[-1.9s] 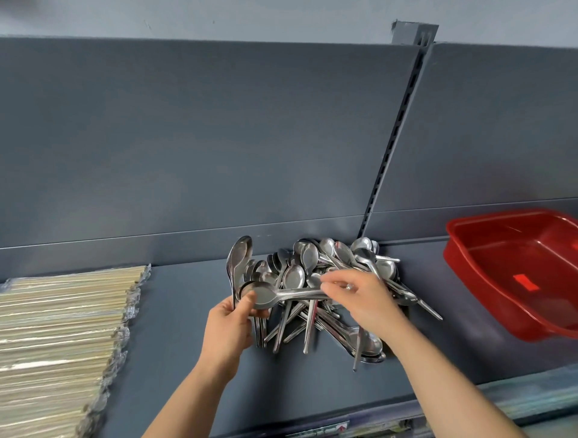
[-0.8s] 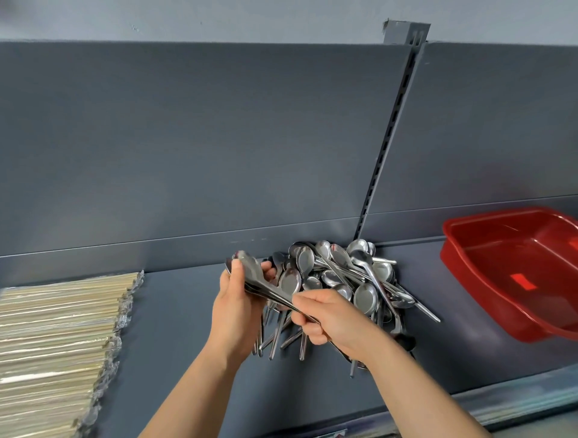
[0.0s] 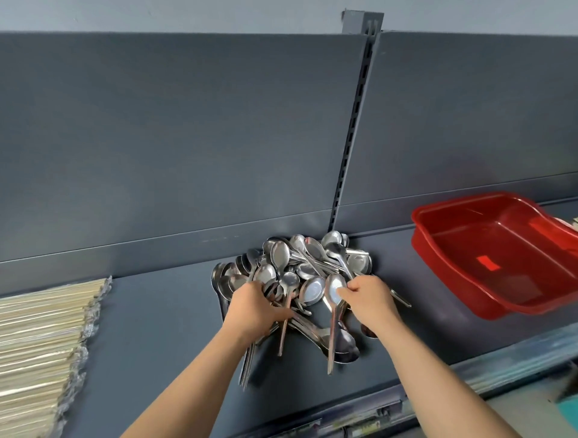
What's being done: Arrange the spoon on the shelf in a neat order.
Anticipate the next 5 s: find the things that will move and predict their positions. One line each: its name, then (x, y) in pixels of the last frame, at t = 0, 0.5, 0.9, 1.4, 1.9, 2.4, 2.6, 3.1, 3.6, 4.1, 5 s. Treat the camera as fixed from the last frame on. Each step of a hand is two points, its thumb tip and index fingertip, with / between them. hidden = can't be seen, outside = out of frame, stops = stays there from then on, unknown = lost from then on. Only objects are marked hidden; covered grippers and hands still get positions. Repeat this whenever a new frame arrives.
stack of steel spoons: (251, 343) (244, 335) (252, 339) (257, 339) (244, 342) (210, 356) (214, 357) (232, 365) (219, 383) (234, 391) (215, 387)
steel spoon: (333, 318) (325, 308) (302, 298) (298, 293) (242, 327) hidden hidden hidden hidden hidden hidden
steel spoon: hidden hidden hidden hidden hidden (258, 291) (263, 276) (230, 349) hidden hidden hidden
steel spoon: hidden hidden hidden hidden (299, 317) (299, 317) (299, 317) (290, 326) (281, 336) (288, 283) hidden
steel spoon: hidden (323, 343) (323, 343) (323, 343) (323, 343) (323, 343) (323, 343) (323, 343) (323, 343) (323, 343) (287, 321)
left hand: (292, 313)/(269, 305) (277, 304)/(268, 308) (276, 294)/(269, 302) (277, 289)/(286, 306) (245, 307)/(254, 304) (210, 305)/(220, 306) (227, 297)/(216, 312) (242, 315)/(244, 320) (228, 334)/(232, 329) (240, 325)/(247, 332) (217, 331)/(220, 329)
right hand: (343, 292)/(356, 302) (327, 280)/(327, 289) (298, 268)/(290, 268) (297, 260)/(293, 259) (292, 275)/(289, 273) (280, 260)/(279, 268) (287, 242)/(284, 245) (280, 306)/(277, 295) (276, 349)/(276, 342) (279, 293)/(276, 291) (283, 330)/(277, 330)

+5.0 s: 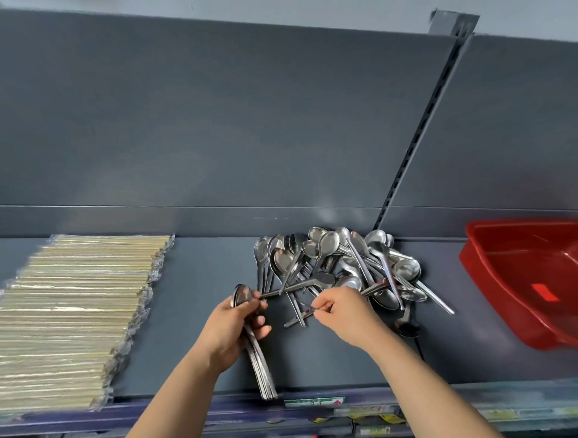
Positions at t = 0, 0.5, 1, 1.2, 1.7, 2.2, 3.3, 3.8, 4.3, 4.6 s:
stack of steel spoons: (253, 345) (266, 330) (247, 307) (243, 315) (281, 327) (269, 323) (307, 313) (325, 322) (336, 317) (331, 314)
steel spoon: (321, 305) (282, 295) (261, 306) hidden hidden hidden hidden hidden hidden hidden
steel spoon: (301, 286) (299, 286) (298, 286) (295, 283) (298, 311) hidden hidden hidden hidden hidden
steel spoon: hidden hidden hidden hidden hidden (309, 278) (318, 310) (333, 324) (348, 316) hidden
steel spoon: hidden hidden hidden hidden hidden hidden (350, 251) (344, 258) (360, 247) (348, 274)
left hand: (260, 298)/(263, 297) (272, 283)/(277, 290) (244, 276)/(246, 265) (249, 270)/(249, 273) (312, 292)/(308, 293) (269, 299)/(279, 291) (306, 246)/(315, 269) (328, 268)/(329, 280) (344, 279)/(336, 275) (319, 272)/(324, 268)
right hand: (318, 311)/(313, 309) (307, 290)/(302, 288) (323, 284)/(315, 268) (319, 280)/(314, 277) (324, 281)/(308, 267) (315, 279)/(305, 276) (358, 266)/(364, 270) (355, 267)/(360, 274) (374, 242)/(371, 242) (375, 270)/(375, 269)

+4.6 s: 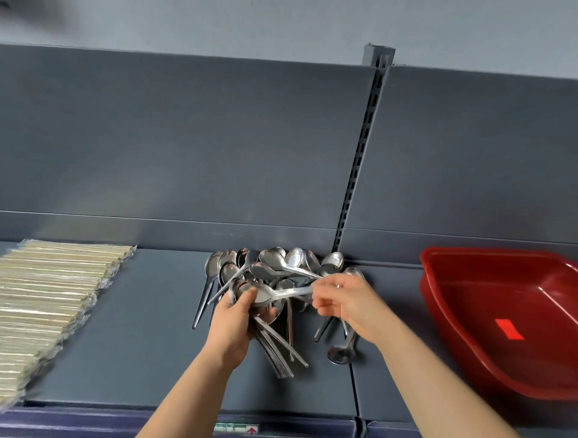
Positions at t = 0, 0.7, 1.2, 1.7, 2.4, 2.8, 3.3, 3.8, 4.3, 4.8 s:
stack of steel spoons: (263, 334) (274, 352) (292, 323) (276, 331) (288, 311) (279, 325) (255, 327) (234, 312) (231, 303) (220, 294)
steel spoon: hidden (333, 294) (307, 302) hidden hidden hidden hidden hidden hidden hidden
steel spoon: hidden hidden hidden (314, 276) (308, 280) (300, 304) hidden hidden hidden hidden
few steel spoons: hidden hidden hidden hidden hidden (298, 271) (292, 274) (278, 275) (273, 264) (241, 276)
left hand: (257, 289)/(263, 286) (281, 298)/(278, 304) (291, 275)/(295, 287) (272, 283)/(275, 285) (270, 256)/(291, 267) (275, 278)/(281, 283) (238, 274)/(248, 282) (240, 270)/(238, 271) (246, 268)/(239, 263) (222, 250)/(225, 257)
right hand: (311, 291)/(311, 290) (342, 316)/(350, 330) (325, 317)/(324, 319) (344, 291)/(342, 296) (339, 296)/(336, 305) (324, 309)/(308, 305) (314, 276)/(312, 264) (314, 272)/(308, 279) (304, 269)/(291, 275) (264, 285)/(254, 291)

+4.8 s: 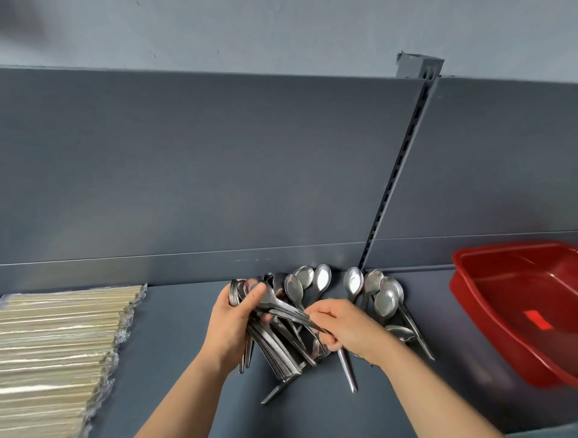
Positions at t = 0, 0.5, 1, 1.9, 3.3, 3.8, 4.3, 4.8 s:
stack of steel spoons: (266, 332) (253, 359) (275, 364) (322, 322) (357, 339) (349, 348) (334, 347) (342, 339)
few steel spoons: (287, 310) (279, 354) hidden hidden hidden hidden hidden hidden
steel spoon: hidden (357, 301) (303, 321) hidden hidden hidden hidden hidden
steel spoon: (382, 316) (382, 316) (382, 316) (382, 316) (381, 310) (346, 337) hidden hidden
steel spoon: (407, 316) (407, 316) (407, 316) (407, 316) (407, 316) (391, 306) (384, 286) (374, 307)
left hand: (261, 284)/(261, 288) (250, 317)/(253, 313) (272, 317)/(269, 316) (313, 287)/(302, 267) (367, 296)/(352, 287) (340, 308)/(342, 286) (332, 296)/(330, 287) (347, 291)/(339, 278)
right hand: (311, 315)/(300, 322) (344, 267)/(341, 284) (326, 307)/(318, 311) (343, 331)/(325, 337) (383, 280)/(397, 293) (388, 292)/(391, 290) (377, 265)/(390, 276) (351, 275)/(356, 279)

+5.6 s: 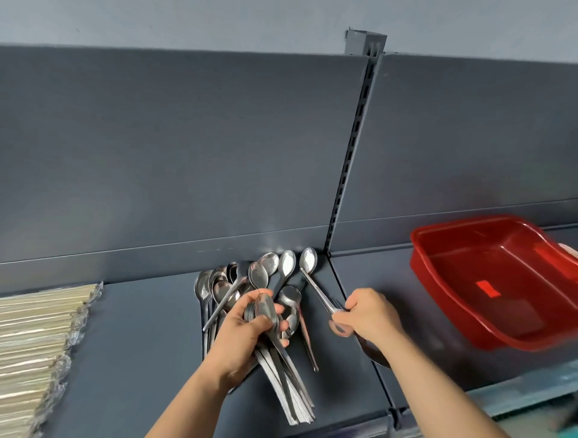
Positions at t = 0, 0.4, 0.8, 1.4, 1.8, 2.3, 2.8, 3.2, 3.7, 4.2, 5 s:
stack of steel spoons: (278, 363) (276, 372) (279, 375) (261, 335) (272, 347) (261, 370) (275, 365) (250, 338) (246, 334) (247, 351) (257, 334)
steel spoon: (325, 303) (329, 291) (295, 292) (263, 321) hidden hidden hidden hidden hidden hidden hidden
steel spoon: (364, 343) (364, 343) hidden hidden hidden (347, 344) (302, 313) (257, 323) hidden hidden hidden
steel spoon: (301, 323) (301, 323) (301, 323) (301, 323) (301, 323) (301, 323) (301, 323) (301, 323) (301, 323) (301, 302) (268, 318)
left hand: (274, 324)/(277, 298) (282, 323)/(278, 307) (292, 334)/(284, 313) (248, 289)/(240, 289) (260, 299)/(250, 290) (258, 307)/(258, 305) (270, 315)/(263, 311) (225, 290)/(225, 295) (231, 286)/(227, 283) (238, 299)/(238, 298) (241, 287)/(241, 281)
right hand: (340, 321)/(357, 324) (335, 309)/(337, 320) (288, 311)/(283, 310) (297, 315)/(290, 312) (300, 327)/(290, 328) (349, 338)/(353, 339) (306, 314)/(309, 312) (278, 336)/(268, 331) (268, 350)/(256, 333) (312, 317)/(315, 325) (294, 300)/(289, 311)

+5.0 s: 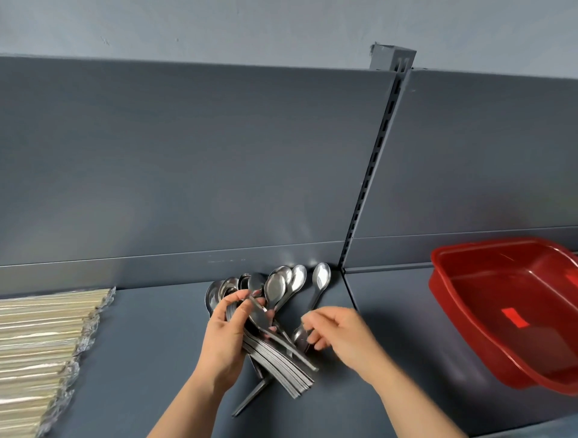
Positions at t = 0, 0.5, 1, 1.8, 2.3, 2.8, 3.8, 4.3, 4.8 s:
stack of steel spoons: (266, 352) (254, 354) (265, 357) (235, 372) (244, 380) (248, 401) (264, 405) (259, 391) (259, 391)
steel spoon: (317, 294) (321, 298) (292, 338) (231, 364) hidden hidden hidden hidden hidden
steel spoon: hidden hidden hidden hidden (277, 307) (291, 310) (289, 387) stops
steel spoon: hidden hidden hidden hidden hidden (245, 305) (245, 305) (245, 308) (232, 303)
left hand: (252, 302)/(252, 295) (250, 304)/(246, 296) (263, 310)/(254, 297) (209, 337)/(207, 325) (237, 349)/(232, 324) (255, 373)/(247, 345) (259, 368)/(248, 323) (206, 289)/(204, 284) (206, 284)/(205, 277)
right hand: (307, 318)/(301, 329) (327, 292)/(327, 303) (278, 325)/(287, 339) (235, 387)/(252, 397) (226, 398)/(232, 414) (279, 337)/(266, 347) (288, 336)/(273, 335) (262, 300)/(254, 291) (260, 292)/(249, 290)

